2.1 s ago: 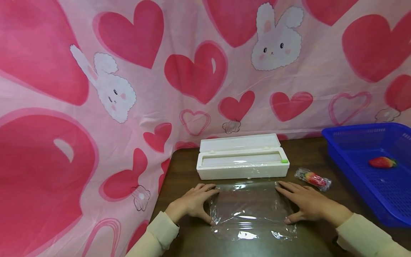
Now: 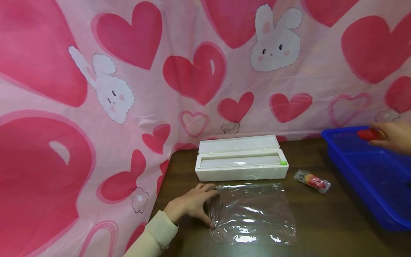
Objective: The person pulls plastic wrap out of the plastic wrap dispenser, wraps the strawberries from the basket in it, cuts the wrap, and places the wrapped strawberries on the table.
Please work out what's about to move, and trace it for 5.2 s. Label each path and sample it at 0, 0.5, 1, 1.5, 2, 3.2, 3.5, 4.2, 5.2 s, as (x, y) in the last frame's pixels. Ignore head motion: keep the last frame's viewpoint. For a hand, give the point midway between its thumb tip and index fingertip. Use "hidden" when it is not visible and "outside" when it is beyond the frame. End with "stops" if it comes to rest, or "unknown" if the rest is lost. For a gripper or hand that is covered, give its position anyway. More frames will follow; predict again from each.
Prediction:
red strawberry with green leaves: (369, 134) (297, 159) (254, 190) (249, 193) (246, 199) (247, 202) stops
clear plastic wrap sheet: (252, 213) (251, 216) (251, 216) (251, 216) (251, 216) (248, 208) (248, 208) (247, 199) (247, 197)
left hand: (217, 210) (236, 186) (251, 195) (246, 198) (242, 206) (215, 241) (216, 236) (215, 210) (216, 194)
right hand: (374, 139) (304, 168) (260, 198) (253, 199) (250, 206) (296, 243) (294, 237) (290, 208) (284, 195)

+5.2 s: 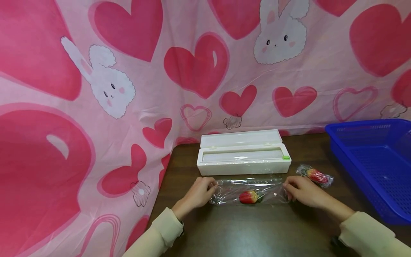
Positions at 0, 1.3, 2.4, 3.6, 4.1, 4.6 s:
left hand: (217, 189) (219, 196) (228, 196) (218, 205) (217, 203) (215, 198)
right hand: (286, 190) (286, 195) (266, 193) (283, 208) (286, 208) (285, 200)

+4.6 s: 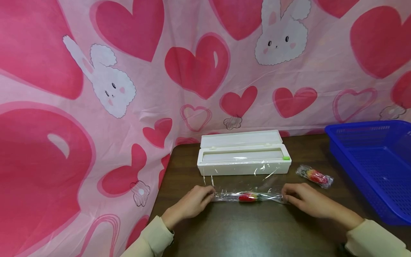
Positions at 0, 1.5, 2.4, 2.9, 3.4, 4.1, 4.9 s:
red strawberry with green leaves: (249, 197) (246, 187) (247, 186) (247, 187) (247, 187) hidden hidden
left hand: (215, 199) (233, 189) (211, 191) (225, 176) (263, 167) (290, 161) unknown
right hand: (285, 200) (262, 190) (282, 189) (287, 160) (282, 159) (284, 165) unknown

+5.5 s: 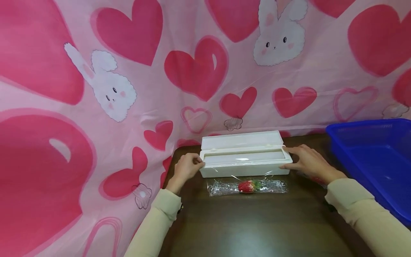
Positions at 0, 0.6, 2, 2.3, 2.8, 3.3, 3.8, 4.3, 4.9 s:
red strawberry with green leaves: (248, 186) (248, 186) (248, 186) (247, 185) (246, 190) (250, 200) (250, 195) (247, 192) (246, 190)
clear plastic wrap sheet: (247, 186) (247, 186) (247, 186) (249, 185) (248, 188) (250, 197) (250, 194) (249, 192) (248, 190)

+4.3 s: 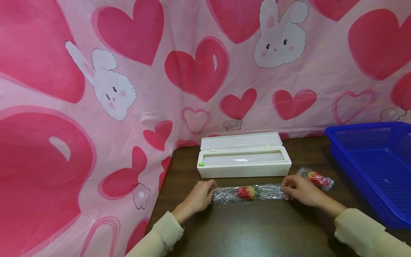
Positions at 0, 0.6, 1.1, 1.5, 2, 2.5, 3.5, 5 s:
left hand: (216, 191) (213, 192) (230, 193) (220, 191) (223, 197) (210, 194) (237, 191) (248, 183)
right hand: (283, 192) (283, 187) (263, 190) (276, 189) (273, 196) (274, 191) (250, 194) (250, 196)

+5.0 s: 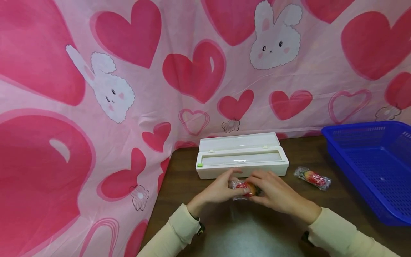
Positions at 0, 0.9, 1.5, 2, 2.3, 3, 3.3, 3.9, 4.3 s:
left hand: (246, 183) (246, 194) (240, 189) (243, 191) stops
right hand: (247, 196) (250, 199) (255, 191) (254, 193) (253, 192) (250, 191) (248, 189) (247, 184) (249, 185)

